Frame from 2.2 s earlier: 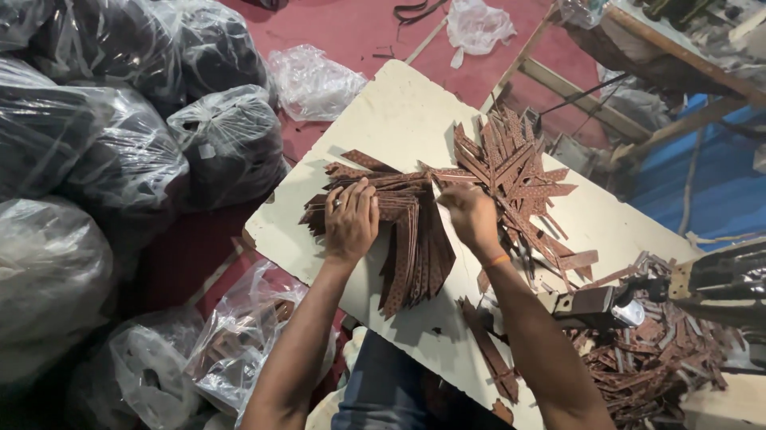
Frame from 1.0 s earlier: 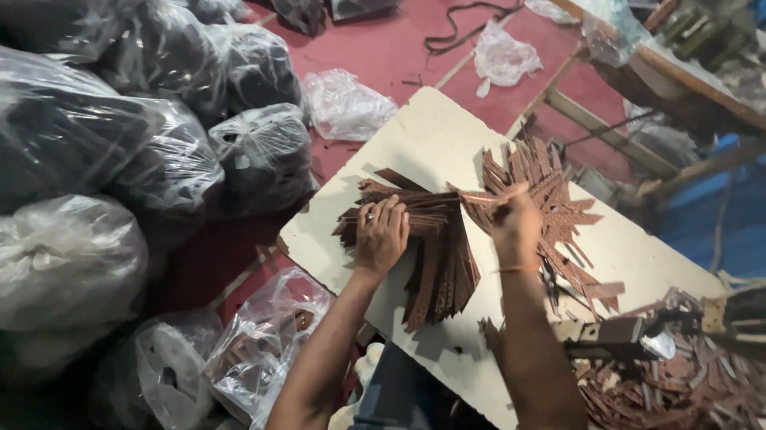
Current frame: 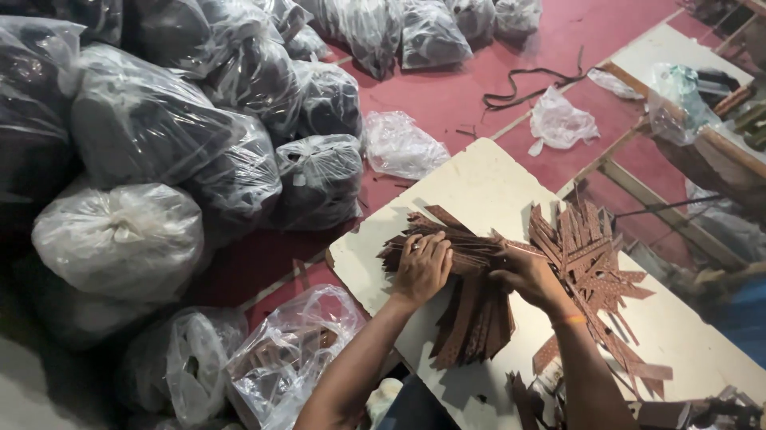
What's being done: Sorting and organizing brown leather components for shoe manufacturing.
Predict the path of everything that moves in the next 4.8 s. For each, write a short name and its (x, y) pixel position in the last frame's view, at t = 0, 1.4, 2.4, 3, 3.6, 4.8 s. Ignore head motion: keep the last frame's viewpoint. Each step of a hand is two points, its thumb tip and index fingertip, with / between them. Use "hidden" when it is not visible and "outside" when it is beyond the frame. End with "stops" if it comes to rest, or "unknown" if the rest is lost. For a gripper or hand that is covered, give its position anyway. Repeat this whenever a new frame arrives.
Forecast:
stack of V-shaped brown leather straps: (469, 272) (455, 270) (481, 276) (474, 273) (487, 272) (485, 277)
right hand: (492, 281)/(496, 260) (461, 250)/(467, 232) (502, 241)/(497, 240) (497, 231)/(492, 229) (697, 198)/(677, 208) (537, 236)/(529, 241)

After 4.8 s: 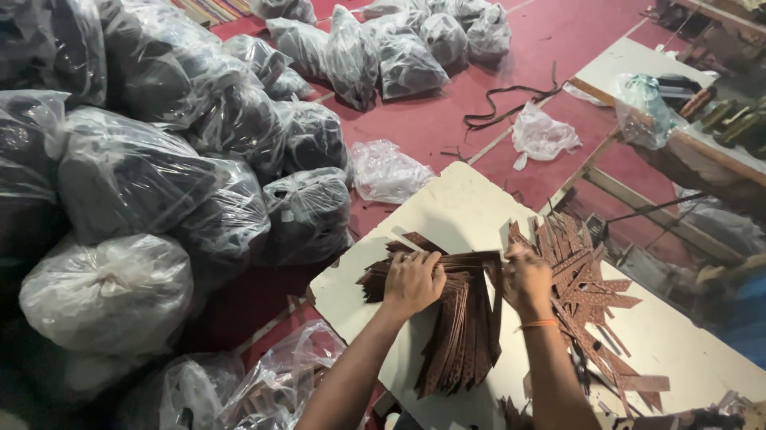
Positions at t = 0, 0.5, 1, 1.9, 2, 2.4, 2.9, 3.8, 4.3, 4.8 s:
stack of V-shaped brown leather straps: (455, 296) (452, 295) (467, 318) (467, 318) (467, 318) (467, 318) (463, 295) (467, 281) (456, 290) (441, 305)
single V-shaped brown leather strap: (494, 263) (517, 249) (477, 302) (418, 347) (455, 305) (441, 301) (424, 286) hidden hidden hidden
left hand: (438, 266)/(434, 257) (436, 260)/(430, 248) (478, 295)/(469, 292) (420, 333)/(417, 330) (456, 302)/(452, 298) (460, 297)/(458, 289) (439, 287)/(434, 259) (430, 283)/(426, 281) (450, 277)/(436, 279) (421, 332)/(415, 298)
right hand: (517, 246)/(510, 253) (540, 244)/(534, 249) (496, 294)/(491, 303) (469, 378)/(456, 370) (489, 360)/(477, 350) (444, 348)/(446, 328) (430, 340)/(467, 306) (441, 322)/(469, 293) (455, 327)/(472, 301) (463, 295)/(480, 274)

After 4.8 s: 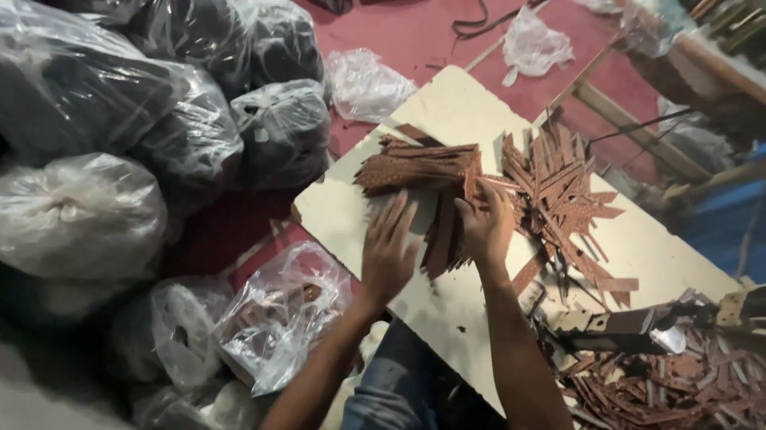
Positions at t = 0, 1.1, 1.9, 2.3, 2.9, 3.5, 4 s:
stack of V-shaped brown leather straps: (450, 182) (450, 190) (447, 183) (449, 181) (449, 182) (441, 193) (445, 197)
left hand: (416, 240)/(409, 205) (411, 192)/(425, 161) (409, 192)/(422, 158) (411, 191)/(423, 156) (412, 191)/(425, 156) (406, 185)/(420, 162) (412, 195)/(423, 165)
right hand: (458, 202)/(476, 179) (516, 163)/(508, 164) (501, 152)/(491, 162) (507, 147)/(495, 153) (515, 131)/(505, 138) (469, 129)/(461, 126) (551, 103)/(548, 95)

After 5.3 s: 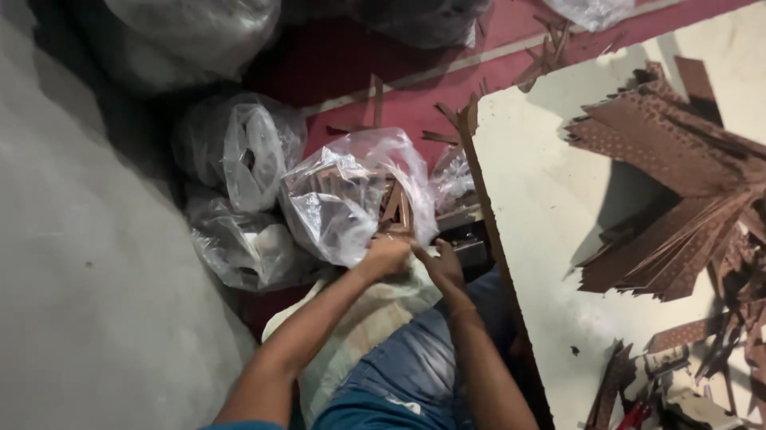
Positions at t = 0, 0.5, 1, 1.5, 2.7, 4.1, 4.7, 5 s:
clear plastic bag of leather straps: (357, 197) (357, 205) (365, 204) (367, 187) (374, 189) (399, 181) stops
bundle of brown leather straps: (394, 209) (394, 209) (394, 209) (397, 212) (403, 208) outside outside outside
left hand: (406, 266)/(402, 255) (362, 241)/(357, 231) (377, 249)/(392, 217) (379, 251)/(390, 215) (380, 219)/(392, 198) (390, 323)/(421, 282) (441, 354)/(457, 336) (445, 376)/(462, 339)
right hand: (413, 246)/(425, 240) (448, 234)/(442, 233) (460, 233)/(455, 232) (463, 232)/(455, 233) (463, 232)/(458, 230) (544, 355)/(584, 307) (540, 395)/(566, 349) (490, 369)/(503, 325)

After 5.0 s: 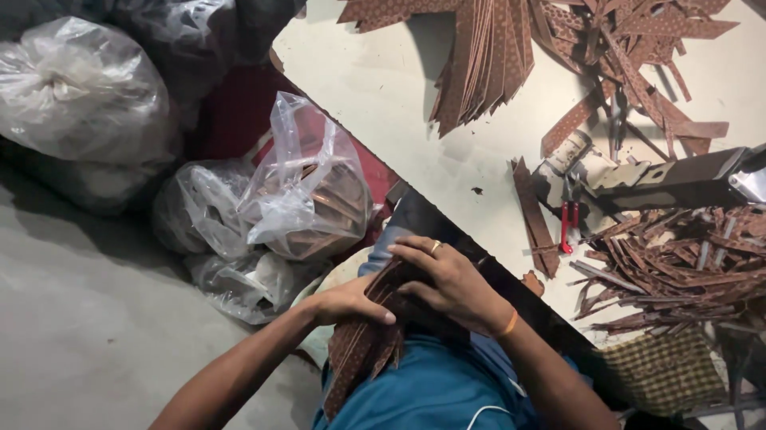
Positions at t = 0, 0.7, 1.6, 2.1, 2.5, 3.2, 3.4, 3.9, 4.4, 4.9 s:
bundle of brown leather straps: (381, 305) (389, 286) (385, 280) (379, 281) (385, 278) (390, 287) (390, 292) (393, 291) (402, 294) (416, 302)
left hand: (390, 322)/(410, 284) (387, 312)/(400, 268) (373, 281)/(394, 249) (368, 265)/(391, 244) (373, 282)/(392, 245) (388, 320)/(405, 273) (394, 328)/(408, 273) (398, 329)/(410, 269) (402, 333)/(420, 270) (401, 346)/(419, 284)
right hand: (405, 294)/(390, 251) (454, 292)/(448, 273) (410, 296)/(410, 274) (420, 326)/(418, 306) (436, 314)/(434, 294) (415, 310)/(425, 277) (412, 313)/(425, 282) (447, 281)/(442, 283) (435, 324)/(440, 265) (528, 244)/(516, 252)

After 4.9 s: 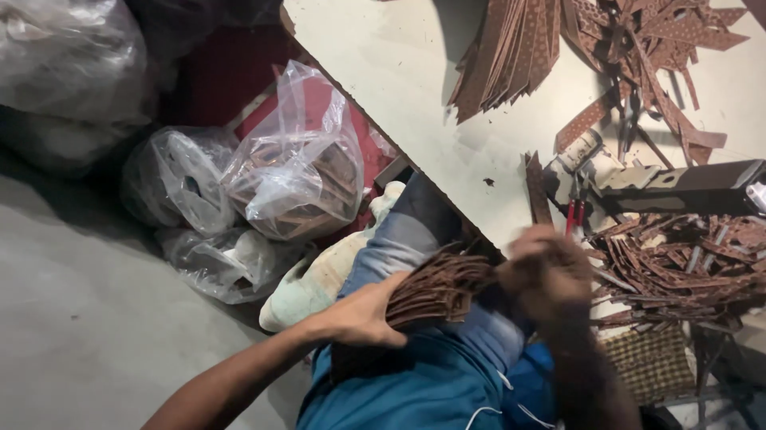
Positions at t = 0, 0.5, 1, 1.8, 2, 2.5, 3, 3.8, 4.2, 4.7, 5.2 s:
bundle of brown leather straps: (419, 299) (421, 313) (410, 307) (399, 270) (402, 273) (340, 260) (347, 257) (306, 250) (349, 249) (344, 259) (294, 238)
left hand: (402, 343)/(421, 281) (413, 350)/(418, 289) (390, 348)/(399, 281) (353, 314)/(372, 262) (363, 317)/(376, 261) (319, 298)/(321, 242) (331, 292)/(331, 235) (299, 290)/(294, 231) (326, 289)/(326, 240) (322, 296)/(321, 242) (302, 274)/(294, 223)
right hand: (541, 245)/(528, 253) (427, 321)/(428, 303) (580, 278)/(558, 288) (490, 294)/(484, 317) (521, 298)/(500, 314) (587, 263)/(585, 284) (373, 288)/(388, 277) (571, 236)/(566, 263) (366, 267)/(382, 252) (455, 228)/(438, 251) (383, 263)/(386, 226)

